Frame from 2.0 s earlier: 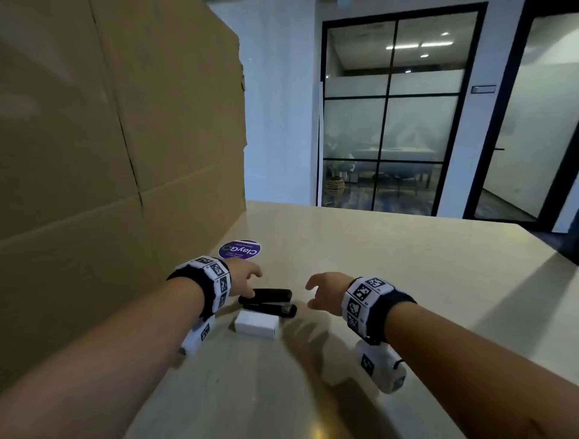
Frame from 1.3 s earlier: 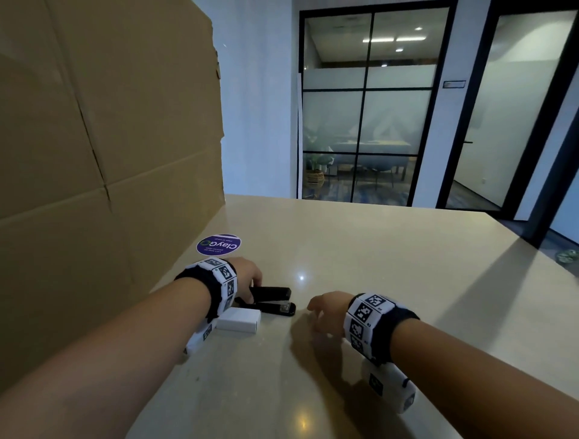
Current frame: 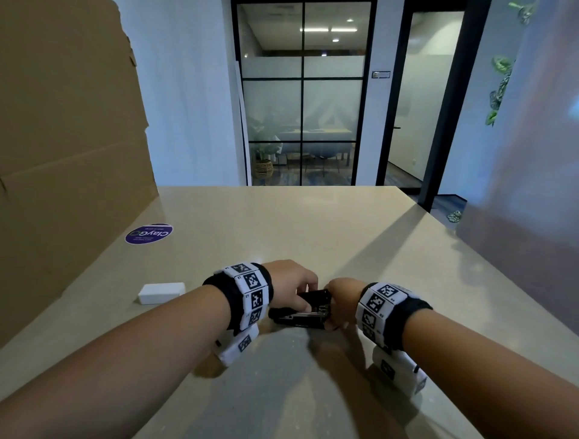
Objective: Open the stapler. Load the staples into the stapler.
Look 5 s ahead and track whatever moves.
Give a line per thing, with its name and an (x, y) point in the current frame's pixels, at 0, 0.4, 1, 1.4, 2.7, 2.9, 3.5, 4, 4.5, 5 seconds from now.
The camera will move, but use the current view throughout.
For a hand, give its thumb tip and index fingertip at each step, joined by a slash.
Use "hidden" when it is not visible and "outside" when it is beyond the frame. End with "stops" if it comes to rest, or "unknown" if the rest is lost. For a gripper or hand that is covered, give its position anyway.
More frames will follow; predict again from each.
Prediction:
black stapler: (303, 310) (287, 309) (274, 316) (276, 316) (271, 316) (281, 317) stops
small white staple box: (162, 292) hidden hidden hidden (239, 280) (271, 276) (295, 277) (292, 276) (280, 280) (285, 285)
left hand: (312, 308)/(312, 295) (279, 290)/(275, 278) (233, 320)/(232, 306) (233, 324)/(234, 309) (235, 283)/(238, 272) (269, 278)/(272, 268) (287, 286)/(295, 273) (292, 291)/(296, 275) (294, 287)/(282, 271) (290, 283)/(290, 265)
right hand: (329, 326)/(331, 319) (327, 324)/(326, 314) (328, 324)/(328, 313) (328, 324)/(328, 313) (320, 324)/(324, 311) (314, 288)/(317, 285) (299, 280)/(298, 268) (299, 281)/(296, 267) (283, 276)/(289, 268) (293, 273)/(290, 261)

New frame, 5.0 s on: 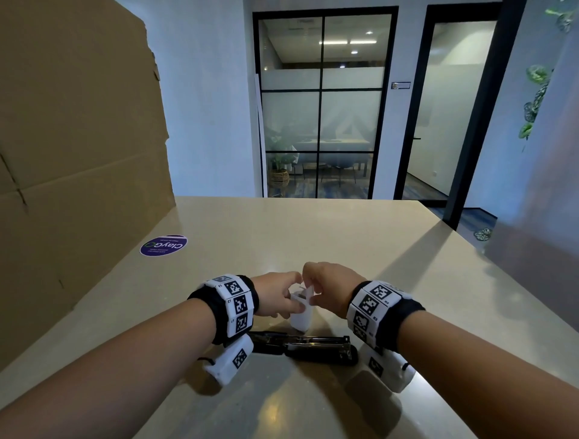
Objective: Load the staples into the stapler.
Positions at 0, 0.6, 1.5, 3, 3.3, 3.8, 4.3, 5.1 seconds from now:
left hand: (305, 309)/(306, 287) (311, 282)/(298, 299) (292, 289)/(299, 268) (298, 305)/(303, 294) (298, 306)/(297, 302) (299, 305)/(295, 297) (299, 305)/(302, 291) (302, 305)/(303, 288)
right hand: (309, 298)/(306, 284) (301, 292)/(306, 289) (310, 291)/(310, 289) (309, 296)/(296, 300) (296, 297)/(303, 302) (297, 293)/(298, 289) (316, 254)/(305, 255) (307, 299)/(304, 295)

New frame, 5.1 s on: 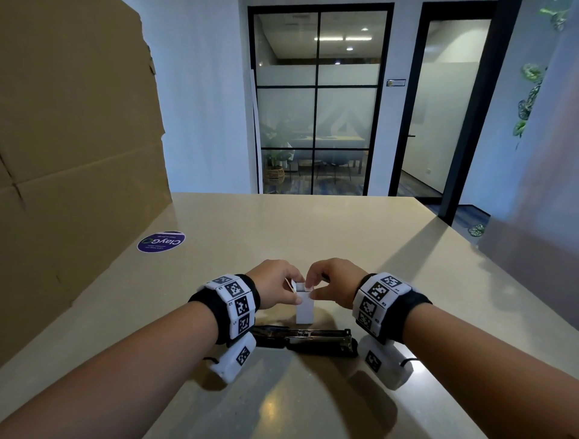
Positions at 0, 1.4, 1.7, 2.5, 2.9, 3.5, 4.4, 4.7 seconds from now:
small white staple box: (304, 305) (305, 306) (306, 297) (308, 303) (309, 304) (310, 299) (316, 311) (311, 317)
left hand: (304, 299)/(304, 282) (305, 297)/(301, 288) (306, 300)/(308, 250) (309, 300)/(310, 249) (308, 301)/(310, 250) (305, 297)/(304, 282) (266, 348)/(275, 333) (267, 350)/(274, 336)
right hand: (308, 293)/(306, 289) (303, 291)/(308, 280) (304, 295)/(307, 263) (309, 284)/(309, 286) (309, 285)/(307, 288) (315, 305)/(320, 294) (320, 299)/(320, 287) (331, 305)/(325, 305)

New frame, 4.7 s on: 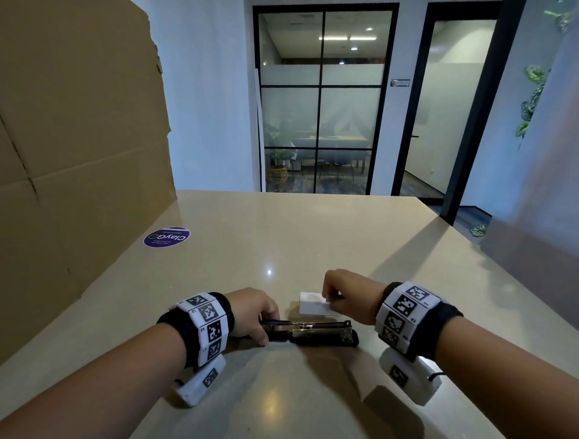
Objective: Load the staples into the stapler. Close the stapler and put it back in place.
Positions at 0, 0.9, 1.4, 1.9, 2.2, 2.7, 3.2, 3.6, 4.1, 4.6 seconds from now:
right hand: (332, 298)/(326, 299) (324, 334)/(320, 321) (338, 337)/(335, 324) (335, 327)/(330, 321) (333, 324)/(331, 325) (321, 329)/(321, 324) (319, 322)/(308, 327) (324, 317)/(315, 319) (321, 319)/(309, 313) (320, 326)/(310, 315)

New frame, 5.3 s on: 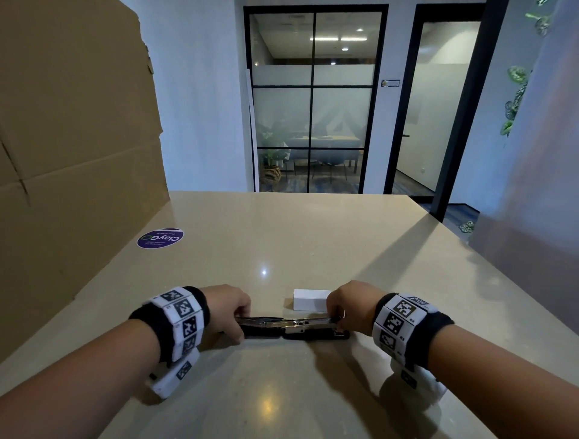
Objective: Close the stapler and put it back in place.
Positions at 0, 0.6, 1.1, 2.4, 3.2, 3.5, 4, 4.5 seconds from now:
black stapler: (288, 328) (312, 320) (326, 327) (311, 324) (264, 287) (230, 278) (203, 273) (202, 272)
small white staple box: (311, 300) (311, 300) (311, 300) (309, 295) (185, 287) (167, 293) (149, 285) (155, 279)
left hand: (244, 338)/(247, 322) (319, 316)/(316, 300) (324, 329)/(324, 316) (289, 300)/(302, 287) (177, 293)/(201, 289) (178, 294)/(201, 296) (183, 299)/(190, 295) (184, 293)/(191, 290)
right hand: (338, 324)/(331, 317) (337, 327)/(336, 319) (345, 335)/(343, 318) (336, 317)/(323, 307) (280, 283)/(274, 277) (244, 273)/(238, 267) (223, 263)/(212, 262) (221, 262)/(209, 261)

